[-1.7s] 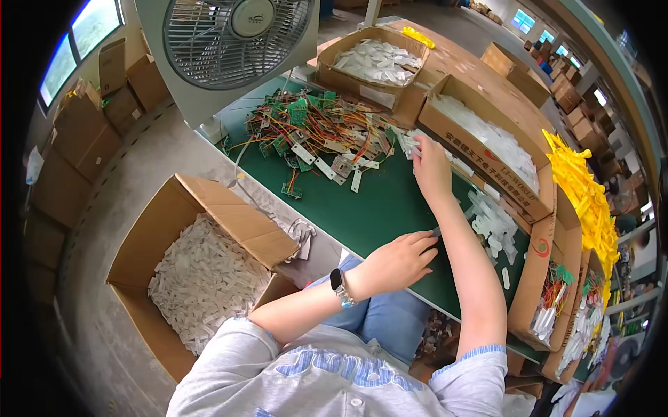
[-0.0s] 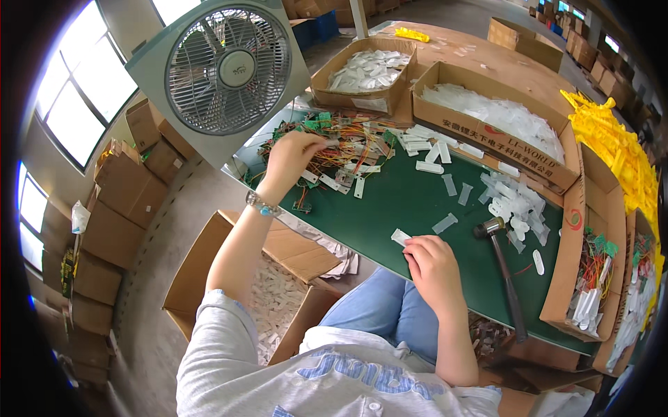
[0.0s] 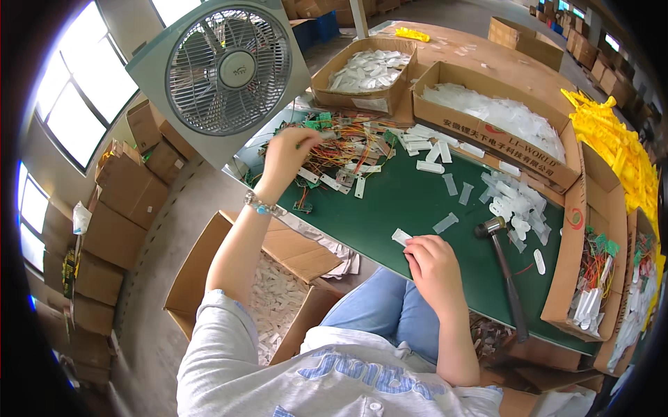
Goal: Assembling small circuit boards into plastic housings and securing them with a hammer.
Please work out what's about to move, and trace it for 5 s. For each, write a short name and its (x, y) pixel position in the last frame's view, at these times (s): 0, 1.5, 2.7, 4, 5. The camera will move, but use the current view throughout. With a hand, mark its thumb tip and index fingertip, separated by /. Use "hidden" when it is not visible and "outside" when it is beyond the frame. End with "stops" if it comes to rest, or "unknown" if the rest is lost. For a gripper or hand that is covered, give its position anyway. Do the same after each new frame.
white plastic housing: (402, 239) (438, 262) (441, 269) stops
green circuit board with wires and LED strip: (317, 137) (388, 211) (398, 241) (389, 230) (385, 232)
left hand: (311, 140)/(312, 134) (389, 214)/(404, 204) (416, 309)/(424, 290) (414, 266)/(421, 260) (416, 267)/(422, 259)
right hand: (407, 255)/(407, 250) (440, 275)/(445, 257) (449, 289)/(437, 267) stops

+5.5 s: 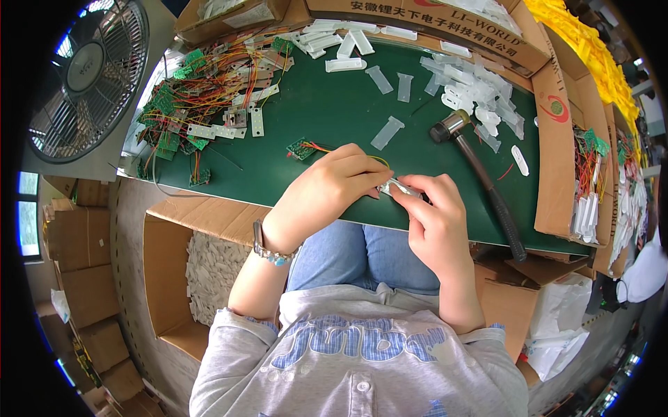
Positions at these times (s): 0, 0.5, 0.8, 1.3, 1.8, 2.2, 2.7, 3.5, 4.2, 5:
green circuit board with wires and LED strip: (322, 150) (328, 149) (328, 149) (334, 149) (331, 145) (330, 149) (329, 149) (330, 149) (333, 144) (335, 145)
translucent plastic cover: hidden hidden hidden (467, 71) (447, 155) (448, 180) (405, 189) (408, 191) (403, 188) (409, 190)
black-handled mallet: (479, 171) (479, 171) (479, 171) (479, 171) (479, 171) (479, 171) (479, 171) (479, 171) (479, 171) (575, 214)
left hand: (369, 193)/(389, 173) (374, 194)/(392, 177) (379, 195)/(397, 176) (386, 196)/(396, 178) (384, 196)/(397, 176) (383, 197)/(399, 171) (380, 198)/(399, 163) (381, 201)/(388, 184) (386, 197)/(393, 180) (389, 196)/(397, 178)
right hand: (412, 210)/(394, 189) (413, 205)/(395, 189) (433, 189)/(417, 176) (473, 85)/(470, 73) (459, 148)/(460, 133) (456, 193)/(456, 170) (426, 204)/(411, 185) (418, 214)/(400, 191) (425, 213)/(405, 186) (519, 248)/(530, 235)

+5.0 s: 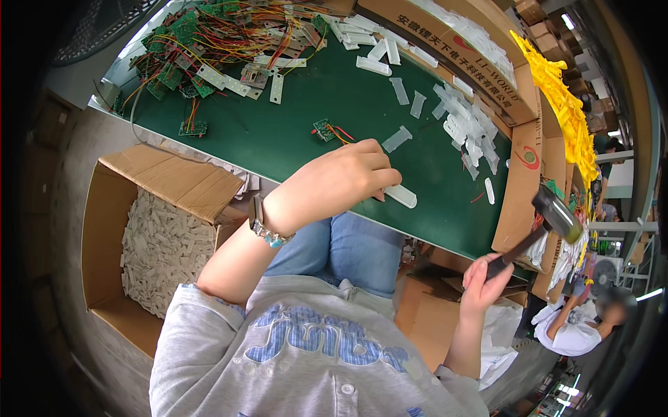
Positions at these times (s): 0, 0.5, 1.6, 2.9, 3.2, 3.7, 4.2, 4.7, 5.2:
white plastic housing: (400, 195) (400, 195) (397, 192) (397, 194) (386, 189) (510, 204) (561, 231) hidden hidden
green circuit board with wires and LED strip: (340, 136) (341, 135) (337, 136) (329, 134) (347, 158) (482, 219) hidden hidden hidden
translucent plastic cover: (400, 194) (400, 194) (397, 191) (397, 193) (386, 188) (510, 203) (561, 231) hidden hidden
black-handled mallet: (530, 240) (519, 243) (458, 220) (452, 182) (460, 186) stops
left hand: (378, 196)/(391, 181) (377, 195)/(391, 180) (374, 198)/(384, 165) (373, 207)/(387, 175) (407, 359)/(469, 396) (383, 407)/outside (350, 165)/(377, 142) (347, 160)/(360, 138) (350, 165)/(361, 141)
right hand: (478, 261)/(488, 251) (465, 272)/(473, 262) (437, 262)/(447, 249) (460, 219)/(469, 203) (391, 207)/(398, 176) (514, 216)/(528, 192) (568, 233)/(574, 226) (469, 114)/(467, 113) (469, 105)/(475, 105)

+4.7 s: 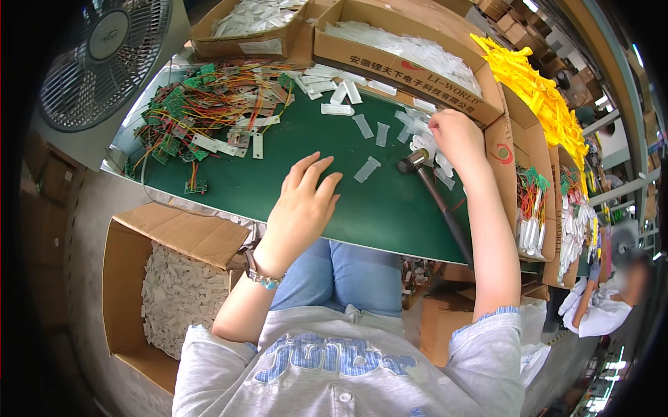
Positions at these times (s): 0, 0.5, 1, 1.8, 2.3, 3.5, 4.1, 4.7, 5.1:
white plastic housing: hidden (437, 118) (368, 197) (357, 205) (357, 206) (380, 210) (372, 216) stops
green circuit board with wires and LED strip: hidden hidden hidden (280, 94) (282, 108) (287, 189) (316, 201) (317, 201) (303, 189)
left hand: (329, 198)/(335, 176) (333, 201)/(337, 179) (330, 199)/(336, 180) (271, 104)/(265, 99) (285, 77)/(286, 81) (314, 212)/(319, 201) (340, 221)/(352, 207) (340, 215)/(353, 202) (343, 219)/(354, 208)
right hand: (436, 131)/(434, 130) (433, 122)/(439, 120) (369, 207)/(366, 185) (358, 217)/(356, 197) (358, 218)/(356, 199) (389, 222)/(387, 199) (385, 228)/(379, 210) (385, 232)/(374, 216) (385, 231)/(374, 216)

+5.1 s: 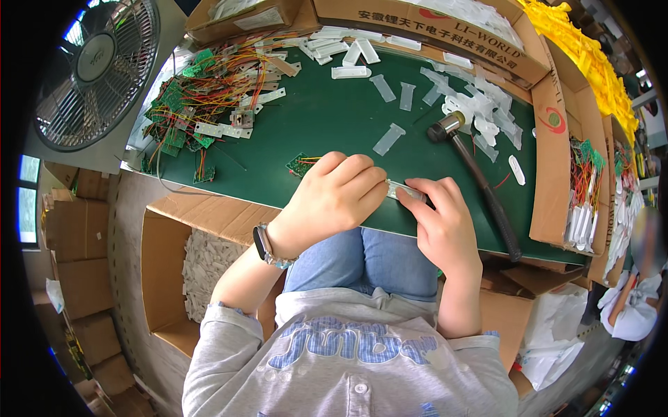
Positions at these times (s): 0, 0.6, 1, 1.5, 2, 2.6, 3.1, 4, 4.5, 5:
green circuit board with wires and LED strip: (318, 164) (336, 175) (330, 171) (332, 164) (326, 164) (331, 165) (333, 168) (329, 173) (330, 171) (333, 168)
translucent plastic cover: hidden hidden hidden hidden hidden (505, 123) (467, 176) (401, 200) (399, 197) (408, 196)
left hand: (366, 196)/(378, 183) (357, 219)/(369, 206) (365, 204)/(380, 189) (374, 206)/(389, 178) (377, 205)/(387, 176) (385, 208)/(396, 184) (388, 212)/(398, 181) (385, 217)/(393, 179) (386, 215)/(390, 182) (387, 213)/(390, 193)
right hand: (416, 209)/(402, 192) (411, 213)/(398, 192) (412, 212)/(395, 197) (408, 212)/(395, 197) (413, 211)/(399, 197) (509, 132)/(510, 120) (480, 182)/(481, 177) (414, 216)/(404, 200) (416, 212)/(401, 194) (431, 210)/(423, 189)

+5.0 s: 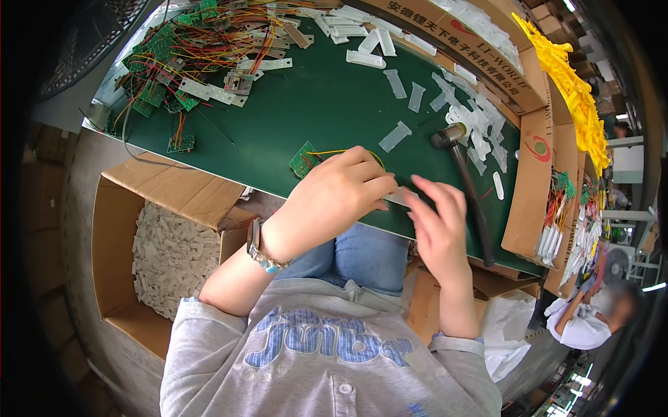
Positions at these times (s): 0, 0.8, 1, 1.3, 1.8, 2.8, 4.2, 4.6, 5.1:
black-handled mallet: (467, 180) (496, 228) (480, 240) (489, 232) (436, 221) (466, 185) stops
white plastic housing: (401, 197) (403, 197) (402, 196) (403, 196) (400, 194) (396, 178) hidden hidden hidden
translucent plastic cover: (401, 196) (403, 196) (402, 195) (403, 195) (400, 193) (396, 177) hidden hidden hidden
white plastic housing: (365, 59) (365, 59) (365, 59) (365, 59) (365, 59) (365, 59) (365, 59) (403, 153) (407, 189)
left hand: (378, 210)/(387, 191) (381, 209)/(386, 188) (382, 207)/(387, 189) (381, 206)/(387, 186) (377, 205)/(383, 171) (378, 206)/(394, 159) (387, 193)/(394, 145) (379, 181)/(390, 151) (289, 40)/(299, 34)
right hand: (419, 212)/(417, 192) (463, 282)/(467, 273) (459, 288)/(467, 278) (459, 281)/(464, 275) (440, 273)/(446, 264) (413, 197)/(408, 176) (373, 66)/(370, 55) (412, 166)/(409, 147) (408, 199)/(408, 180)

